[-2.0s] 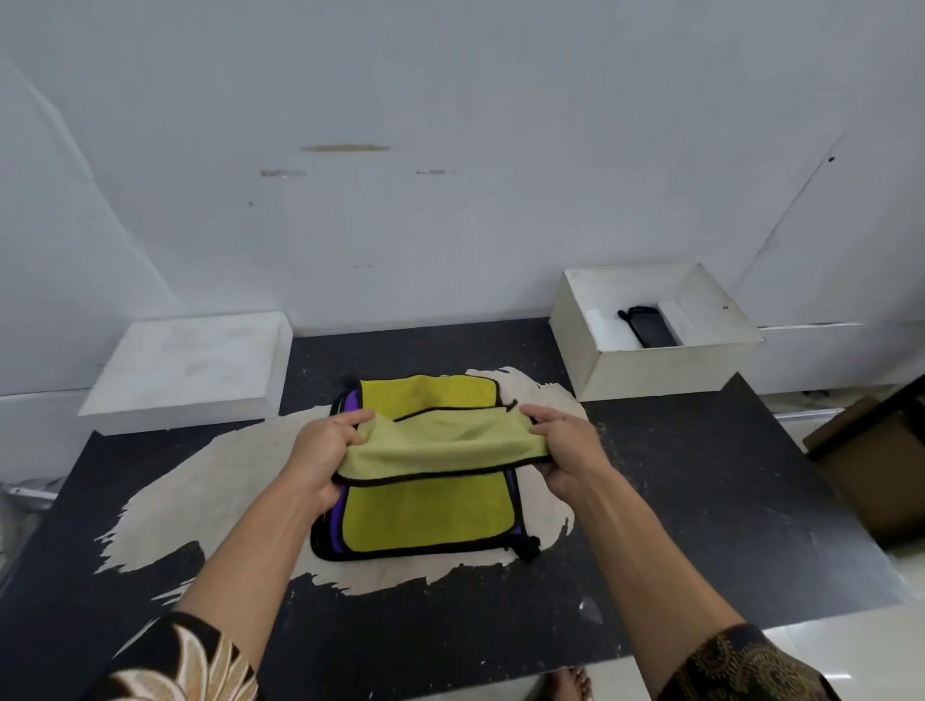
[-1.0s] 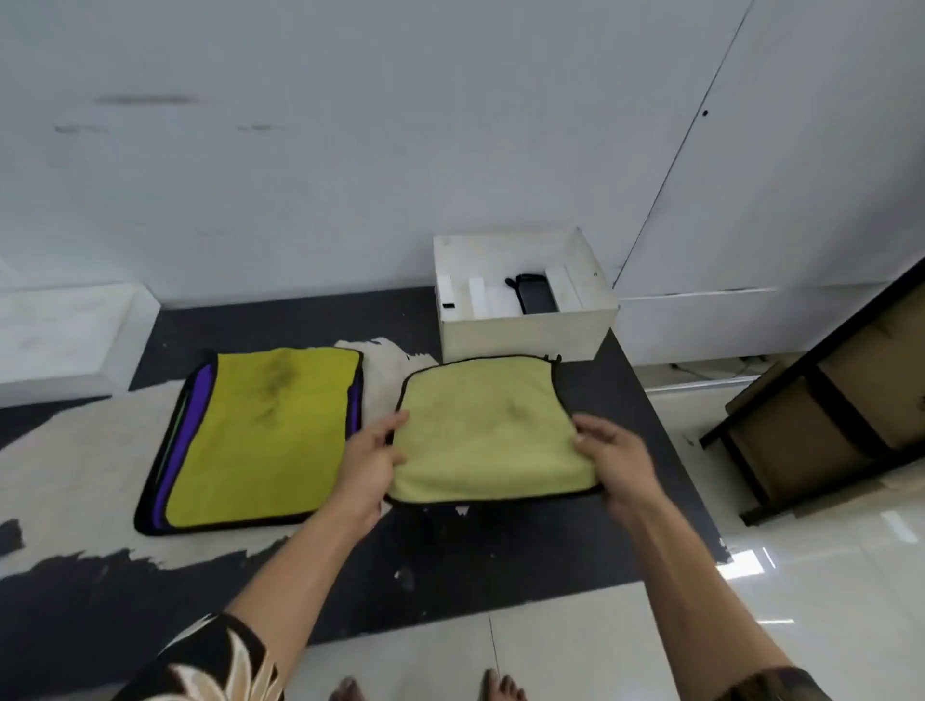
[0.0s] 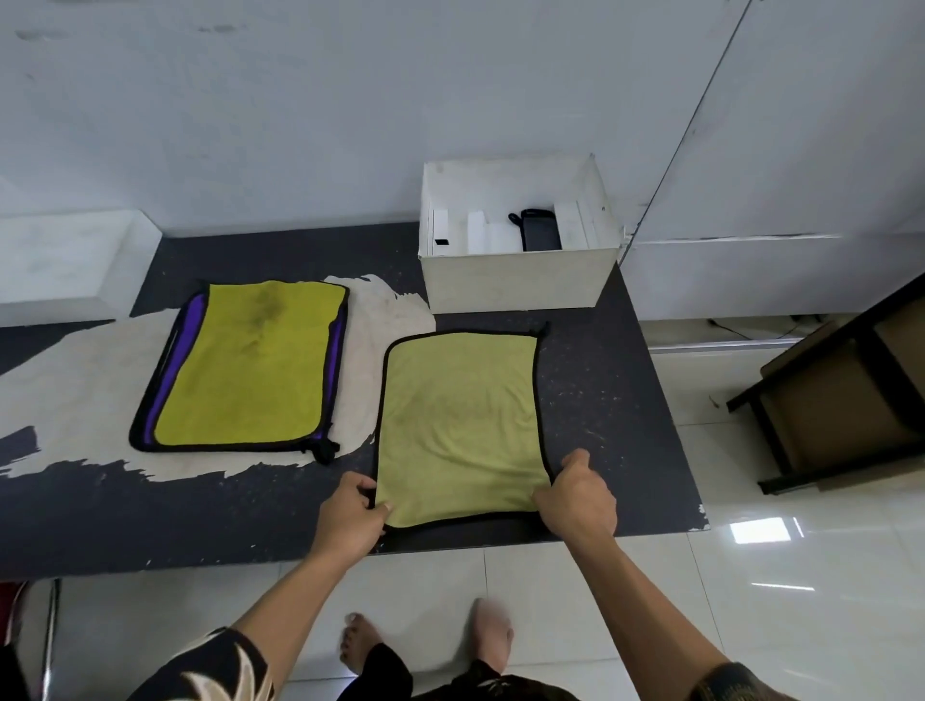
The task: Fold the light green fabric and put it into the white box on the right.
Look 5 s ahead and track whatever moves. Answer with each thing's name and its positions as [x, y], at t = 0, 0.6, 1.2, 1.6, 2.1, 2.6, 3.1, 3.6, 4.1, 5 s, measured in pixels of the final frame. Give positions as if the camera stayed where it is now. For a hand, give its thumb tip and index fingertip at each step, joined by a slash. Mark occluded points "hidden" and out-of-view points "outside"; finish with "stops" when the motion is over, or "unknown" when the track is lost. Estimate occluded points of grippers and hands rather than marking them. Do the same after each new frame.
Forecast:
light green cloth with gray back: [461, 428] [461, 435] [458, 436] [459, 435] [459, 433] [464, 443] [461, 433] [464, 396] [465, 400] [459, 389]
left hand: [387, 500]/[375, 487] [383, 513]/[376, 494] [381, 550]/[399, 532] [389, 533]/[395, 527] [376, 515]/[383, 519] [384, 547]/[394, 541] [376, 521]/[377, 521] [398, 378]/[398, 380] [401, 379]/[396, 381] [387, 440]/[370, 403]
right hand: [554, 491]/[567, 470] [570, 502]/[566, 481] [520, 527]/[515, 506] [520, 525]/[524, 515] [543, 542]/[526, 519] [542, 534]/[537, 523] [528, 499]/[531, 497] [534, 372]/[537, 380] [534, 378]/[538, 380] [543, 416]/[552, 374]

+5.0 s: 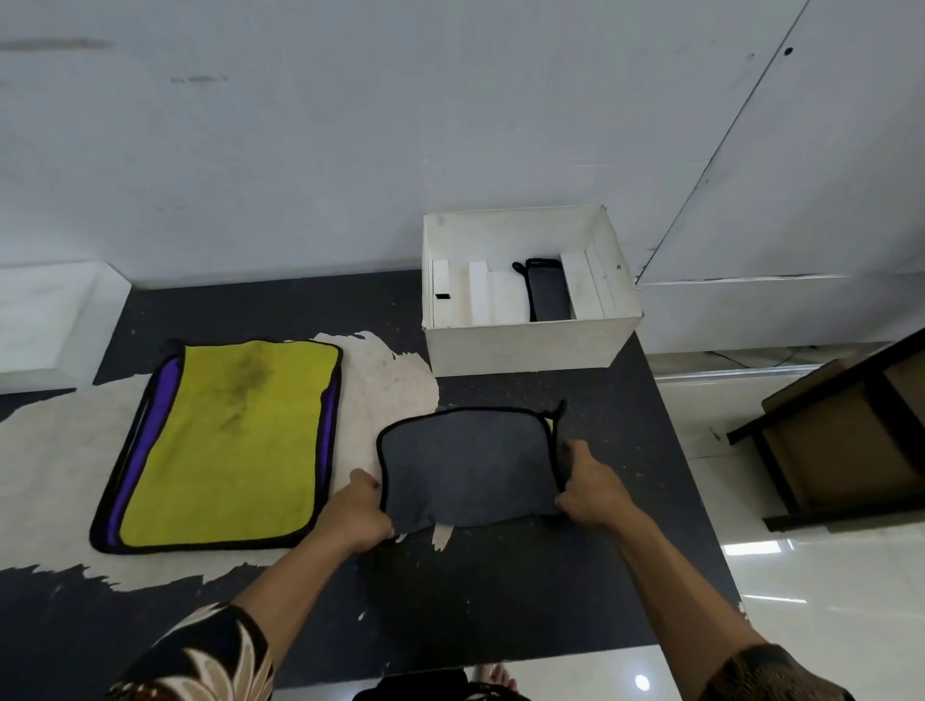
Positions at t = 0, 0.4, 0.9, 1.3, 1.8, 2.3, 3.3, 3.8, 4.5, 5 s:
light green cloth with gray back: [468, 468] [473, 477] [480, 478] [478, 478] [485, 483] [487, 485] [508, 492] [500, 522] [491, 527] [494, 515]
left hand: [390, 533]/[368, 485] [396, 519]/[387, 508] [396, 505]/[385, 513] [409, 476]/[370, 464] [405, 458]/[392, 488] [421, 509]/[406, 501] [461, 482]/[456, 464] [572, 467]/[552, 470] [577, 467]/[542, 466] [508, 426]/[493, 433]
right hand: [563, 500]/[568, 448] [550, 475]/[568, 496] [561, 481]/[577, 496] [559, 484]/[584, 479] [578, 503]/[580, 496] [569, 461]/[585, 454] [584, 498]/[593, 501] [534, 505]/[532, 491] [525, 528]/[524, 511] [527, 520]/[531, 494]

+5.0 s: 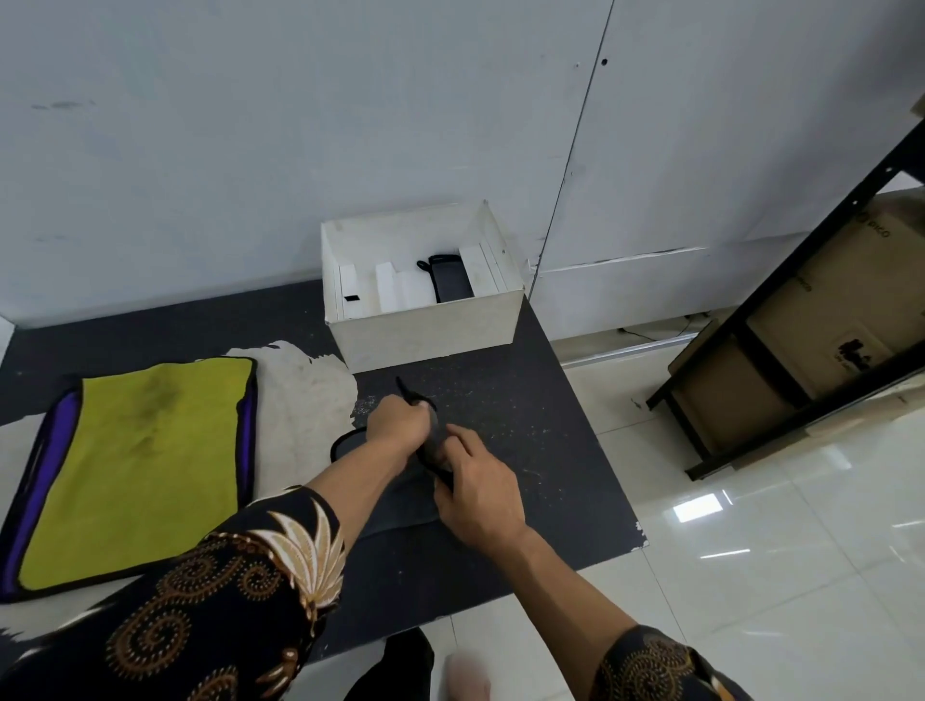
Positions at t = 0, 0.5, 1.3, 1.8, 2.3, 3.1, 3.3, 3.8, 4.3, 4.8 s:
light green cloth with gray back: [412, 484] [380, 463] [377, 474] [383, 480] [387, 474] [380, 477] [380, 477] [393, 492] [406, 496] [402, 503]
left hand: [418, 402]/[407, 412] [355, 440]/[356, 434] [346, 470]/[320, 428] [385, 479]/[406, 428] [388, 475]/[393, 419] [373, 510]/[364, 453] [355, 513]/[362, 474] [423, 454]/[375, 423] [439, 477]/[386, 432] [422, 459]/[405, 452]
right hand: [440, 480]/[440, 456] [394, 518]/[384, 509] [400, 544]/[396, 520] [399, 523]/[396, 470] [388, 521]/[398, 481] [401, 506]/[430, 465] [412, 497]/[431, 488] [428, 502]/[441, 496] [429, 503]/[436, 495] [419, 513]/[427, 501]

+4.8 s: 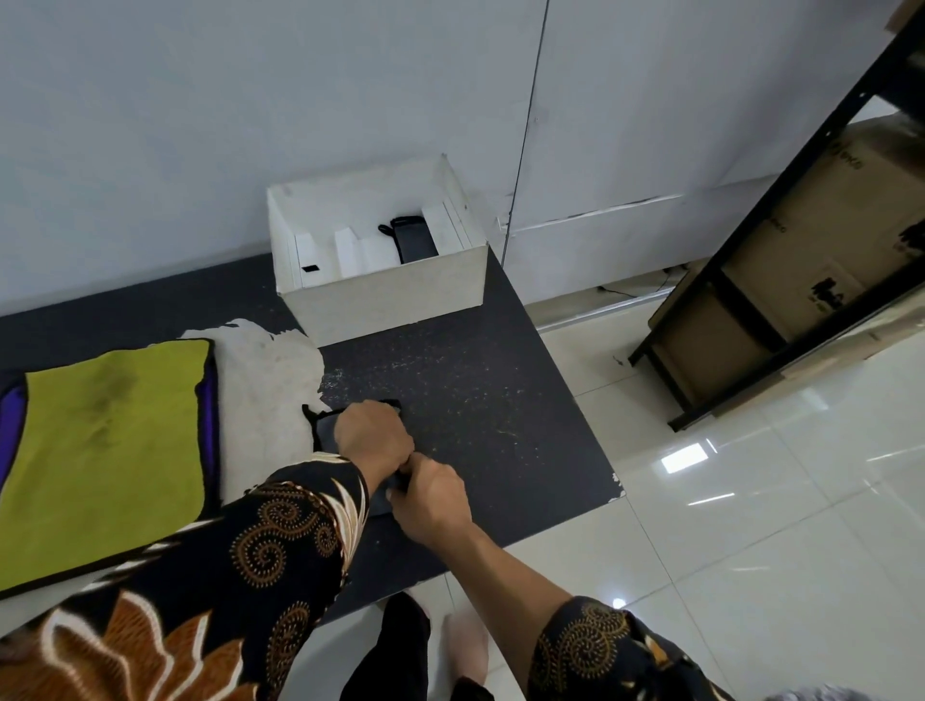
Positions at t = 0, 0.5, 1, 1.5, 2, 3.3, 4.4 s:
light green cloth with gray back: [376, 474] [356, 460] [334, 453] [336, 450] [335, 447] [285, 398] [388, 230]
left hand: [394, 428]/[377, 423] [354, 402]/[350, 412] [307, 413]/[311, 419] [309, 413]/[309, 420] [299, 431]/[295, 419] [252, 401]/[257, 373] [363, 233]/[368, 245]
right hand: [391, 482]/[401, 470] [396, 492]/[401, 482] [379, 512]/[368, 490] [362, 499]/[354, 499] [330, 496]/[347, 497] [270, 394]/[289, 387] [392, 193]/[398, 192]

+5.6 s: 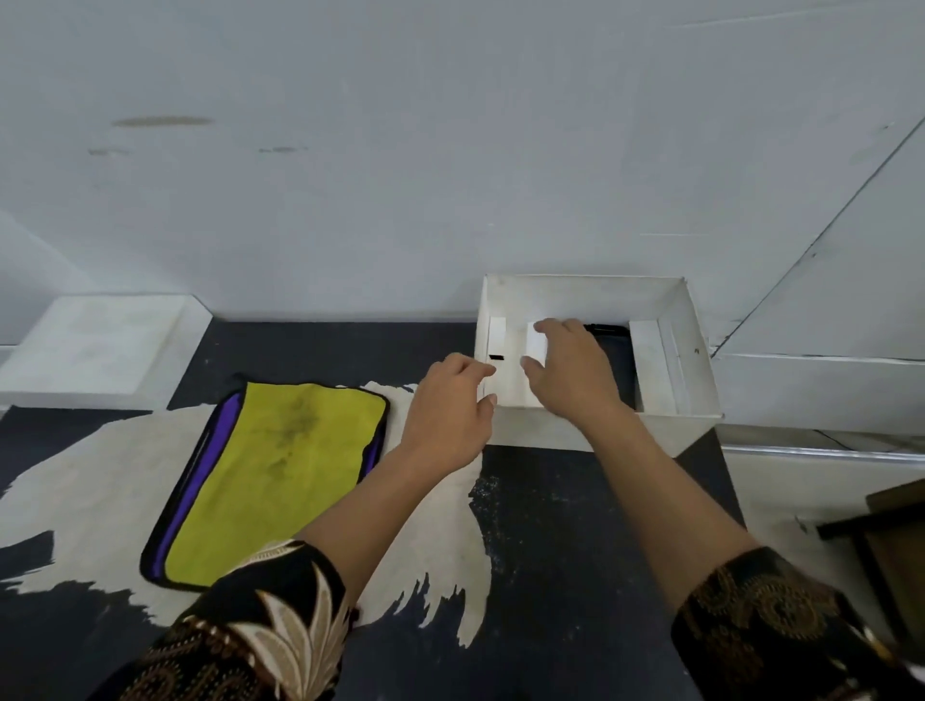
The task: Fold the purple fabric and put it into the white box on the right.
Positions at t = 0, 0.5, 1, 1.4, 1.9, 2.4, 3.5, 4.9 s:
stained yellow cloth: [275, 474] [275, 474] [288, 482] [292, 483] [290, 482] [289, 469] [285, 458] [466, 506]
left hand: [491, 389]/[492, 361] [231, 521]/[233, 490] [171, 582]/[192, 562] [162, 564]/[184, 549] [151, 552]/[187, 532] [150, 520]/[177, 495] [132, 495]/[158, 483] [304, 547]/[328, 480]
right hand: [526, 354]/[539, 322] [334, 518]/[341, 495] [299, 571]/[312, 562] [330, 573]/[343, 552] [329, 569]/[347, 531] [330, 562]/[333, 552] [324, 502]/[321, 465] [564, 633]/[565, 555]

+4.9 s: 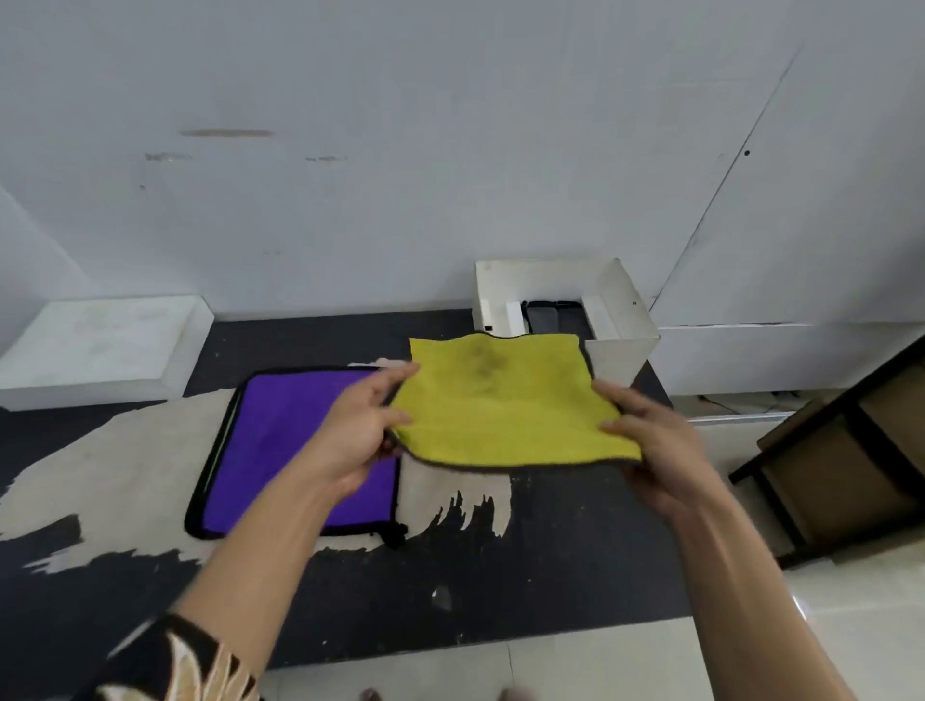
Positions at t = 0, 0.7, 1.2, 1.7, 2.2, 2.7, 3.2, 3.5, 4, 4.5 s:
stained yellow cloth: [506, 400] [513, 496] [509, 507] [515, 499] [522, 499] [520, 500] [526, 490] [523, 499] [523, 510] [527, 506]
left hand: [406, 419]/[422, 367] [435, 585]/[418, 549] [479, 504]/[470, 443] [467, 468]/[448, 419] [495, 611]/[492, 583] [467, 605]/[487, 588] [472, 567]/[480, 568] [455, 611]/[464, 599] [445, 637]/[451, 631] [448, 607]/[456, 600]
right hand: [600, 433]/[592, 390] [623, 561]/[617, 527] [519, 464]/[531, 426] [538, 475]/[551, 425] [569, 592]/[572, 570] [598, 602]/[570, 570] [575, 594]/[581, 586] [615, 597]/[595, 588] [610, 603]/[601, 602] [612, 595]/[604, 596]

